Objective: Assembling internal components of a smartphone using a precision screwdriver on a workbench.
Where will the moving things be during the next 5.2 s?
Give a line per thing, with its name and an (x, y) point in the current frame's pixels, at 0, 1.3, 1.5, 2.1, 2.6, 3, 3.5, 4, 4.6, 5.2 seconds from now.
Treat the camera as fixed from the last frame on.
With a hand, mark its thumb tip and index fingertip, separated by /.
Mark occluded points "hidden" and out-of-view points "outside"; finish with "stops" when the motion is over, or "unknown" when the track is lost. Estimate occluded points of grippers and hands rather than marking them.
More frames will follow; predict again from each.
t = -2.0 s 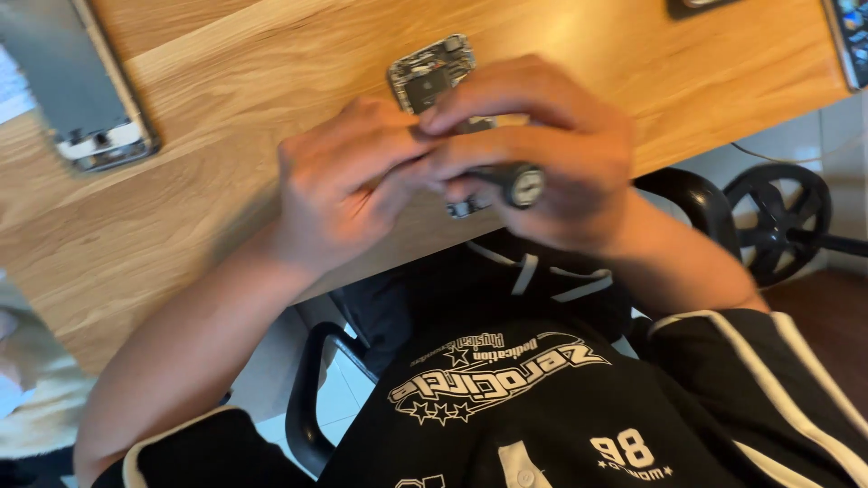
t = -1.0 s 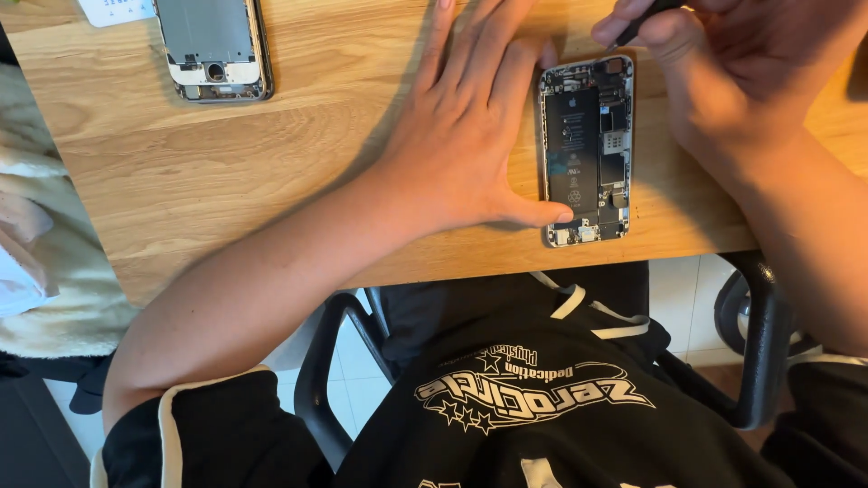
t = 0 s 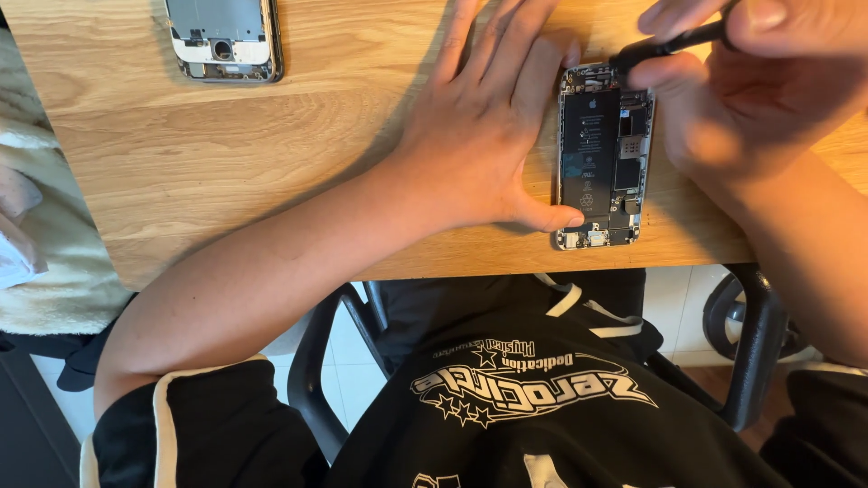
opened smartphone body with exposed battery: (604, 156) (603, 156) (605, 156) (603, 133) (603, 126) (603, 126) (602, 126) (602, 128) (602, 127) (598, 138)
black precision screwdriver: (678, 41) (745, 52) (751, 55) (757, 78) (748, 98) (742, 103) (746, 127) (734, 134) (734, 132) (751, 124)
left hand: (581, 228)/(556, 45) (589, 231)/(576, 46) (590, 238)/(582, 49) (586, 238)/(596, 49) (586, 234)/(596, 41) (585, 233)/(596, 39) (586, 232)/(595, 41) (589, 233)/(594, 43) (590, 235)/(596, 42) (619, 172)/(608, 114)
right hand: (640, 48)/(746, 18) (703, 58)/(709, 62) (716, 66)/(740, 52) (688, 99)/(707, 71) (686, 124)/(823, 54) (688, 124)/(827, 58) (723, 119)/(812, 120) (673, 150)/(799, 138) (703, 137)/(788, 135) (707, 144)/(678, 133)

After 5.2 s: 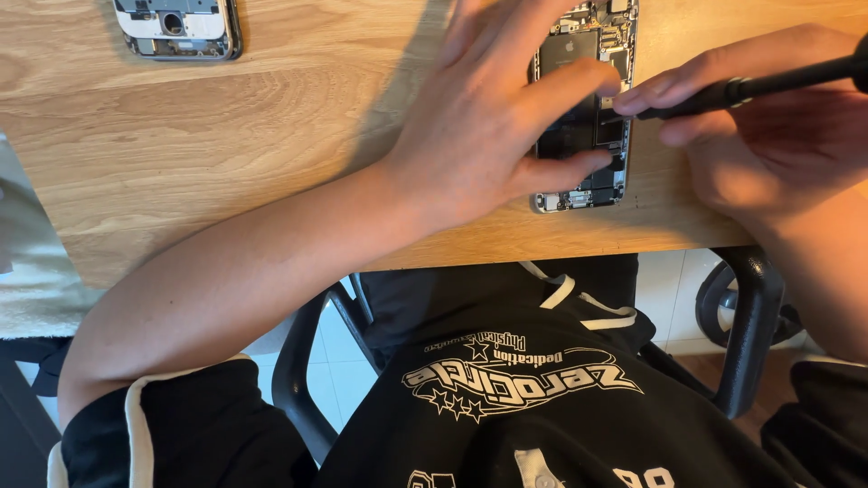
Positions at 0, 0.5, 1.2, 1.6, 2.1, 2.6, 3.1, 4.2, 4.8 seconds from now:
black precision screwdriver: (746, 89) (743, 102) (709, 127) (697, 144) (685, 173) (693, 170) (682, 165) (758, 90) (765, 94)
left hand: (606, 149)/(593, 84) (595, 114)/(592, 101) (572, 97)/(574, 79) (598, 133)/(601, 74) (575, 213)/(633, 63) (576, 225)/(633, 56) (576, 232)/(632, 49) (619, 135)/(605, 129) (579, 96)/(594, 80)
right hand: (700, 113)/(668, 103) (684, 101)/(670, 110) (673, 166)/(776, 75) (691, 176)/(691, 145) (729, 200)/(654, 164) (707, 192)/(666, 182) (668, 176)/(728, 181) (700, 84)/(688, 102) (699, 104)/(730, 92)

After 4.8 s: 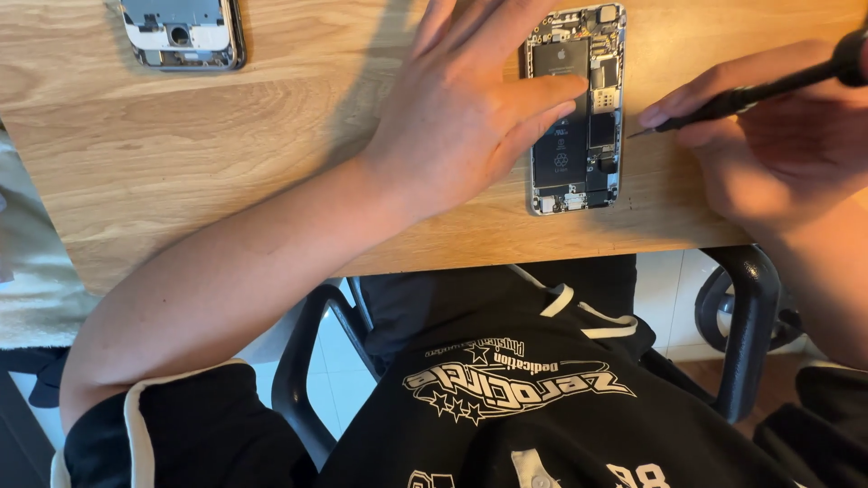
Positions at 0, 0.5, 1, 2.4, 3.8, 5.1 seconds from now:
black precision screwdriver: (746, 98) (707, 115) (691, 162) (717, 133) (707, 138) (685, 135)
left hand: (570, 103)/(584, 87) (561, 113)/(604, 89) (545, 144)/(616, 128) (582, 220)/(607, 30) (550, 220)/(590, 35) (572, 92)/(564, 94)
right hand: (684, 108)/(713, 96) (664, 138)/(772, 69) (697, 171)/(651, 158) (665, 145)/(780, 135) (691, 136)/(758, 141) (694, 213)/(653, 149)

